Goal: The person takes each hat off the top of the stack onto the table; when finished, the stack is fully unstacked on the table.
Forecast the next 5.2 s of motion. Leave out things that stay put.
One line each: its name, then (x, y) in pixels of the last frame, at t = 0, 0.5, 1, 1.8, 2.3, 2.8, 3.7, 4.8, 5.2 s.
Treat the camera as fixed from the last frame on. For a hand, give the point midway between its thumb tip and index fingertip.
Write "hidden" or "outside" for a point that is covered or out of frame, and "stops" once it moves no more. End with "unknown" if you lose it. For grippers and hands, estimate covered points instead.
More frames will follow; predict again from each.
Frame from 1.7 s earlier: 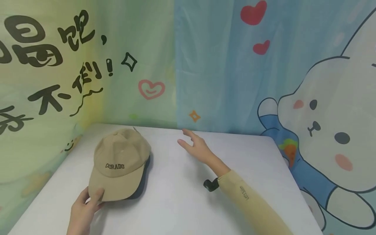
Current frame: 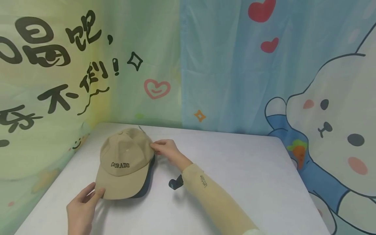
beige cap with COLORADO lettering: (123, 163) (124, 163) (123, 163) (123, 158) (127, 150) (141, 141) (182, 134) (229, 145) (241, 149)
left hand: (106, 182) (106, 181) (105, 180) (103, 173) (108, 165) (122, 156) (162, 149) (207, 156) (219, 159)
right hand: (157, 144) (156, 143) (154, 142) (155, 139) (160, 132) (173, 124) (211, 121) (258, 134) (269, 139)

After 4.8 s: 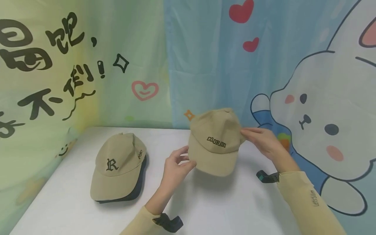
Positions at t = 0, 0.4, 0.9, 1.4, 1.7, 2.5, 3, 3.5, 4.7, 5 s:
beige cap with COLORADO lettering: (217, 141) (228, 145) (236, 149) (239, 153) (239, 155) (237, 162) (236, 164) (235, 167) (238, 169) (238, 170)
left hand: (197, 153) (208, 156) (217, 161) (220, 164) (220, 166) (219, 172) (219, 174) (219, 177) (222, 180) (223, 180)
right hand: (245, 130) (255, 134) (264, 139) (267, 143) (267, 145) (263, 151) (261, 154) (261, 157) stops

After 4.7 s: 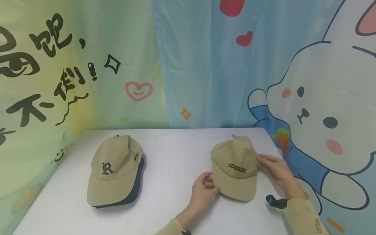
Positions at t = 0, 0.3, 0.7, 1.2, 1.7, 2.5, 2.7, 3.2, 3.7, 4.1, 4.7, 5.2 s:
left hand: (220, 178) (221, 179) (221, 179) (220, 180) (219, 181) (221, 184) (221, 185) (222, 186) (222, 186) (222, 186) (222, 187) (222, 183)

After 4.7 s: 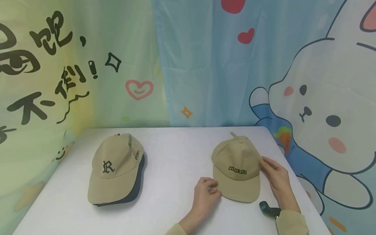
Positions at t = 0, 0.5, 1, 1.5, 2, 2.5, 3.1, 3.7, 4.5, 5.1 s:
left hand: (223, 186) (223, 182) (219, 176) (206, 160) (181, 149) (138, 145) (92, 174) (97, 183) stops
right hand: (263, 158) (265, 157) (268, 156) (265, 136) (217, 120) (174, 129) (155, 143) (148, 148) (145, 146) (145, 146)

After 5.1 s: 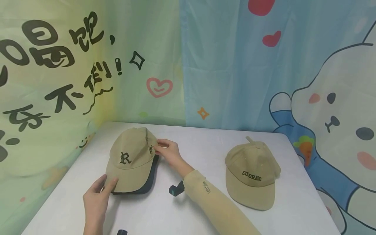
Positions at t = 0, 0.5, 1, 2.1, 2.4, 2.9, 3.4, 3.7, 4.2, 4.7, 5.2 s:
beige cap with letter R: (130, 159) (128, 157) (126, 153) (140, 139) (152, 135) (174, 131) (190, 134) (197, 138) (202, 145) (204, 152) (206, 156)
left hand: (116, 173) (114, 172) (113, 168) (127, 153) (139, 148) (159, 144) (173, 147) (182, 151) (186, 158) (189, 163) (193, 167)
right hand: (161, 143) (159, 141) (158, 137) (172, 123) (184, 121) (204, 120) (219, 124) (226, 128) (229, 135) (230, 140) (230, 143)

